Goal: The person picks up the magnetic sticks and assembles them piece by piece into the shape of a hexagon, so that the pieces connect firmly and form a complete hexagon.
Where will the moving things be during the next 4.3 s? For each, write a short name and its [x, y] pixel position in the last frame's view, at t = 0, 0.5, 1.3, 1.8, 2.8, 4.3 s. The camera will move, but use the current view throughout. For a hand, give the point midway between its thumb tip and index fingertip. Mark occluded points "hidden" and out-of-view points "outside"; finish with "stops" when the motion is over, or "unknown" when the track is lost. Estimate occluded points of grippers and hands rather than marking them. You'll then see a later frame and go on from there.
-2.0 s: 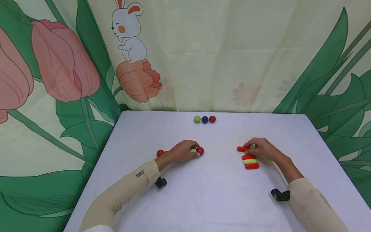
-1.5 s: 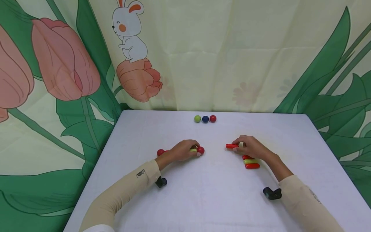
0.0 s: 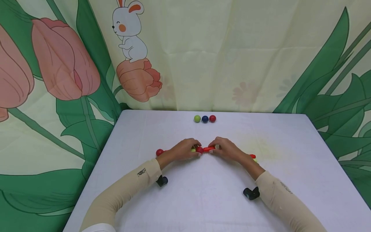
red magnetic ball: [212, 119] [212, 119] [212, 119] [212, 119] [214, 118] [217, 140]
right hand: [211, 150] [210, 151] [208, 150] [210, 135] [216, 119] [219, 142]

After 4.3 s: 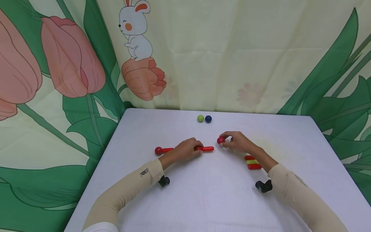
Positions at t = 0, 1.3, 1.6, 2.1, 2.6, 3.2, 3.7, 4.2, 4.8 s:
red magnetic ball: [221, 140] [218, 150] [218, 150] [217, 149] [216, 150] [213, 151] stops
left hand: [204, 151] [205, 152] [204, 151] [204, 152] [210, 152] [213, 152] stops
right hand: [223, 142] [218, 152] [218, 152] [218, 151] [219, 151] [218, 152] [220, 153] [245, 153] [258, 157]

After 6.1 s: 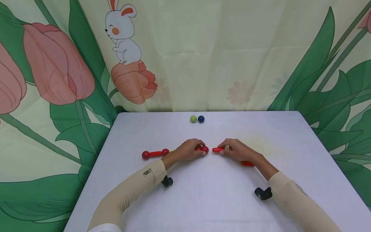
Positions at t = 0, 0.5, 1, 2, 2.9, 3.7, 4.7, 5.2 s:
red magnetic stick: [219, 150] [212, 149] stops
blue magnetic ball: [201, 119] [201, 119] [201, 119] [201, 119] [201, 119] [204, 121] [221, 143] [220, 148]
right hand: [222, 152] [214, 151] [214, 150] [213, 142] [203, 120] [207, 122] [223, 144] [222, 149]

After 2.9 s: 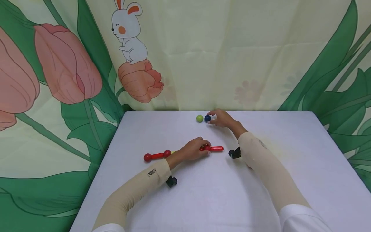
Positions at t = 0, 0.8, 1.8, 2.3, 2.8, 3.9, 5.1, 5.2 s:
blue magnetic ball: [208, 119] [210, 121] [227, 144] [226, 149] [225, 150] stops
yellow-green magnetic stick: [253, 161] [253, 161] [253, 161] [253, 161] hidden hidden [252, 156] [250, 154]
left hand: [213, 151] [212, 151] [212, 151] [212, 151] [214, 152] [223, 151] stops
right hand: [210, 120] [213, 122] [230, 145] [229, 150] [229, 151] [226, 151] [254, 158] [251, 157]

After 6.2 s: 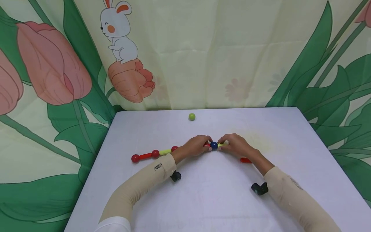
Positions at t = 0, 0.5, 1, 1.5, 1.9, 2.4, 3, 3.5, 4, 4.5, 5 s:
magnetic chain of red balls and sticks: [156, 154] [155, 154] [155, 154] [166, 152] [155, 154] [155, 153] [156, 151] [158, 151] [158, 149] [157, 150] [156, 153]
red magnetic stick: hidden hidden hidden [184, 149] [185, 148] [184, 148] [184, 147] [184, 147] [184, 144] [181, 143] [178, 143]
red magnetic ball: hidden hidden hidden [194, 146] [194, 147] [194, 147] [194, 146] [194, 146] [193, 143] [191, 142] [187, 142]
red magnetic stick: [207, 146] [207, 145] [205, 146] [204, 146] [204, 147] [204, 146] [203, 146] [204, 146] [203, 144] [201, 143] [197, 142]
blue magnetic ball: [214, 146] [213, 145] [214, 145] [214, 145] [213, 146] [213, 146] [214, 145] [213, 145] [212, 145] [210, 144] [207, 142]
left hand: [214, 146] [214, 146] [211, 144] [179, 139] [160, 146] [160, 155] [161, 153] [165, 153] [164, 152] [162, 152] [160, 155]

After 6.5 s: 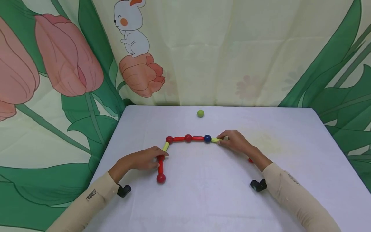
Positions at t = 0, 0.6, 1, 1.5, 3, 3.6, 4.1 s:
red magnetic stick: [179, 139] [178, 139] [177, 139] [176, 139] hidden [169, 142] [168, 142]
blue magnetic ball: [208, 139] [207, 139] [206, 138] [204, 137] [199, 136] stops
yellow-green magnetic stick: [217, 140] [216, 140] [215, 140] [214, 138] [208, 137] [206, 136] [206, 135]
left hand: [164, 163] [166, 165] [165, 164] [176, 144] [204, 139] stops
right hand: [220, 141] [219, 141] [219, 141] [218, 139] [212, 137] [210, 136] [208, 118]

